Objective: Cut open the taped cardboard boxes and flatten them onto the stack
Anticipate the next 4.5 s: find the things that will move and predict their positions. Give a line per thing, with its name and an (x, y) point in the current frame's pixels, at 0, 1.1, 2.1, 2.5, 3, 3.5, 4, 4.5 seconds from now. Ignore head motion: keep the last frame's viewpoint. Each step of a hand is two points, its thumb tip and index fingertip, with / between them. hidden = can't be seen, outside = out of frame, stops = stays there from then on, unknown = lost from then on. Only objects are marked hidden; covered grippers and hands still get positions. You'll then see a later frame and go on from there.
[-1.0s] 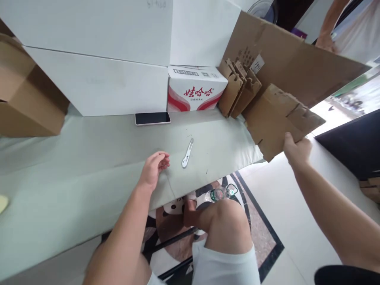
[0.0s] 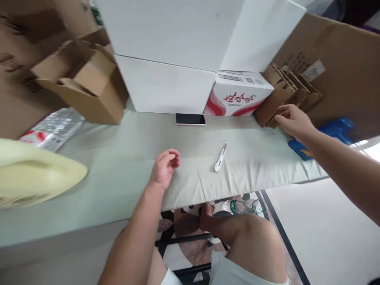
small taped cardboard box: (89, 87) (121, 124) (176, 157) (182, 161) (172, 134) (182, 155) (178, 159) (178, 159)
left hand: (176, 156)/(176, 156) (92, 166)/(88, 168) (145, 146)/(144, 143) (153, 152)/(161, 142) (134, 146)/(150, 149) (153, 158)/(151, 147) (161, 162)/(166, 150) (162, 163)/(166, 151)
right hand: (272, 119)/(275, 111) (141, 129)/(141, 113) (207, 163)/(207, 155) (216, 178)/(208, 165) (205, 186)/(194, 163) (201, 179)/(196, 168) (215, 159)/(218, 153) (220, 159)/(219, 155)

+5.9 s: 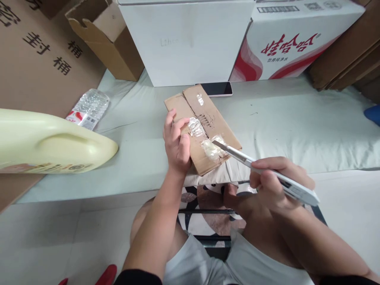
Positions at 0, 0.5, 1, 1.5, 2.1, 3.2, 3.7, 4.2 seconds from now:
small taped cardboard box: (202, 128) (202, 128) (203, 128) (204, 129) (195, 117) (219, 117) (212, 114) (213, 116)
white utility knife: (267, 173) (260, 168) (267, 173) (247, 140) (238, 125) stops
left hand: (184, 135)/(190, 121) (184, 134)/(190, 121) (185, 135)/(191, 122) (184, 134)/(185, 117) (168, 123)/(163, 115) (187, 138)/(183, 128) unknown

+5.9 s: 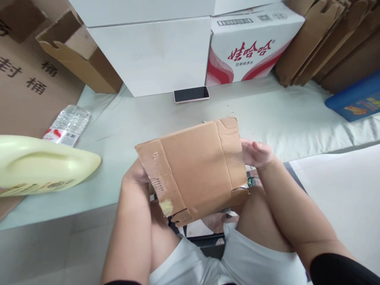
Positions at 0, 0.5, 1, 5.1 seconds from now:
small taped cardboard box: (193, 170) (201, 171) (203, 163) hidden
right hand: (253, 142)/(231, 150) (256, 135)/(234, 132) (239, 132)/(235, 132) unknown

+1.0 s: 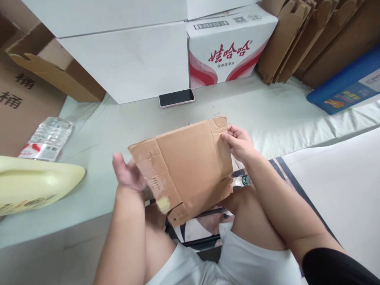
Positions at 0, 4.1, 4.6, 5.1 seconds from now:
small taped cardboard box: (56, 65) (56, 65) (56, 65) (88, 97)
left hand: (137, 155)/(159, 153) (100, 144)/(115, 156) unknown

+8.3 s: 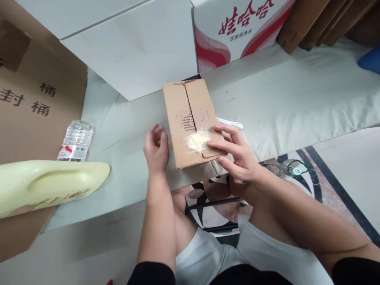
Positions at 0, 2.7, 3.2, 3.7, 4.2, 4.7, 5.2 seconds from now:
small taped cardboard box: (192, 123) (174, 135) (178, 133) (179, 132) (171, 135) (164, 121) (196, 119)
white utility knife: (230, 123) hidden (222, 170) (241, 138) (222, 118) (196, 130) (196, 130)
left hand: (161, 133)/(155, 121) (185, 161)/(196, 146) (184, 161)/(195, 144) (189, 165)/(184, 137) (193, 170)/(171, 142) (136, 148)/(146, 139) (168, 141)/(156, 141)

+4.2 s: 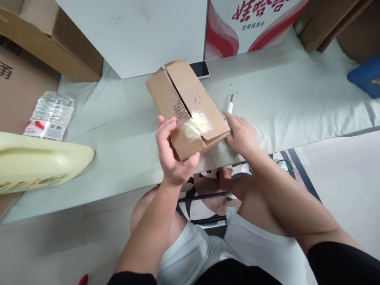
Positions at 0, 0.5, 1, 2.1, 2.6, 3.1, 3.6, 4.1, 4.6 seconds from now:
small taped cardboard box: (187, 109) (171, 101) (205, 103) (197, 96) (199, 111) (177, 119) (176, 104) (183, 85) outside
white utility knife: (230, 107) (209, 112) stops
left hand: (197, 157)/(177, 124) (131, 130)/(142, 123) (167, 127)/(153, 126) (185, 133)/(170, 127) (157, 125)/(154, 122) unknown
right hand: (229, 130)/(223, 113) (212, 135)/(207, 131) (216, 141)/(218, 120) (227, 123)/(236, 116) (247, 115)/(240, 107) (258, 111)/(245, 118) (252, 113)/(239, 114) (233, 129)/(231, 129) outside

